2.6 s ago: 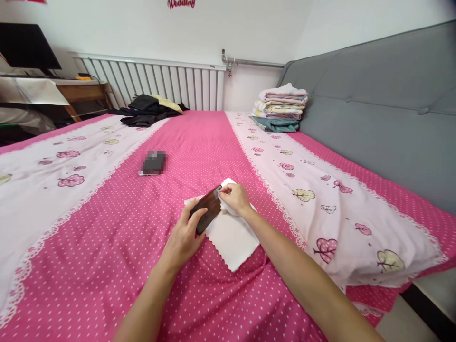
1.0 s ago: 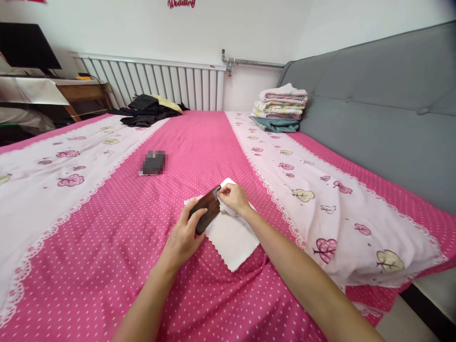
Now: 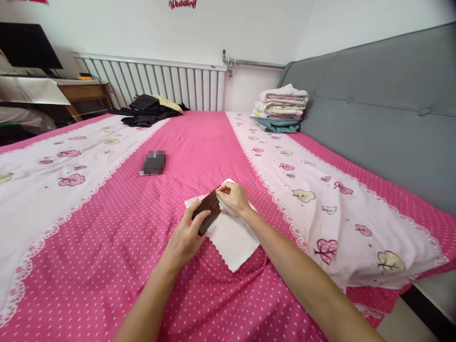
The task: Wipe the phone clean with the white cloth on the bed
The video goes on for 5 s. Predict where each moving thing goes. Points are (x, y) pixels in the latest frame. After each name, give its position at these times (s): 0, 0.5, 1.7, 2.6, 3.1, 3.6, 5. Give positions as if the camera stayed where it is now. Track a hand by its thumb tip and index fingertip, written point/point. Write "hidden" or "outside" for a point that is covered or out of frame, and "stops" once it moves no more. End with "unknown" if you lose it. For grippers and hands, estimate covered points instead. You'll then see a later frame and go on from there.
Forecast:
left hand: (201, 226)/(210, 213) (201, 225)/(208, 211) (200, 225)/(208, 212) (202, 226)/(211, 213) (200, 226)/(206, 210) (204, 224)/(199, 202) (204, 226)/(190, 205)
right hand: (218, 192)/(217, 193) (218, 199)/(217, 200) (221, 198)/(219, 199) (225, 190)/(223, 190) (225, 186)/(224, 185) (213, 196)/(211, 195) (225, 198)/(222, 200)

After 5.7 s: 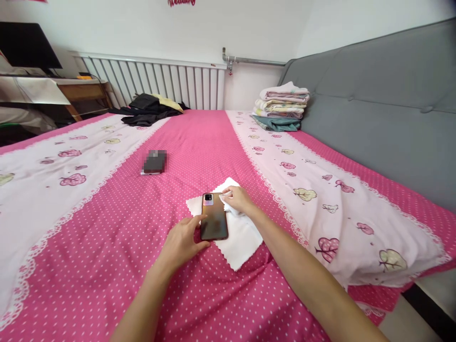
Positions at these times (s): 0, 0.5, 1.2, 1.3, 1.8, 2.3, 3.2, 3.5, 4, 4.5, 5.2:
small white wipe: (227, 199) (222, 199) (221, 200) (221, 199) (220, 198) (220, 224) (211, 209) (211, 227) (220, 217) (220, 201) (220, 201)
left hand: (206, 241)/(206, 218) (205, 228)/(193, 211) (218, 234)/(205, 206) (218, 236)/(206, 207) (212, 233)/(199, 208) (211, 235)/(191, 210) stops
right hand: (222, 198)/(222, 194) (218, 202)/(216, 196) (218, 201)/(217, 199) (217, 199)/(216, 198) (215, 196)/(213, 195) (221, 228)/(215, 227) (208, 210)/(206, 209) (213, 231)/(207, 229) (223, 221)/(217, 220) (218, 203)/(217, 202) (218, 203)/(217, 202)

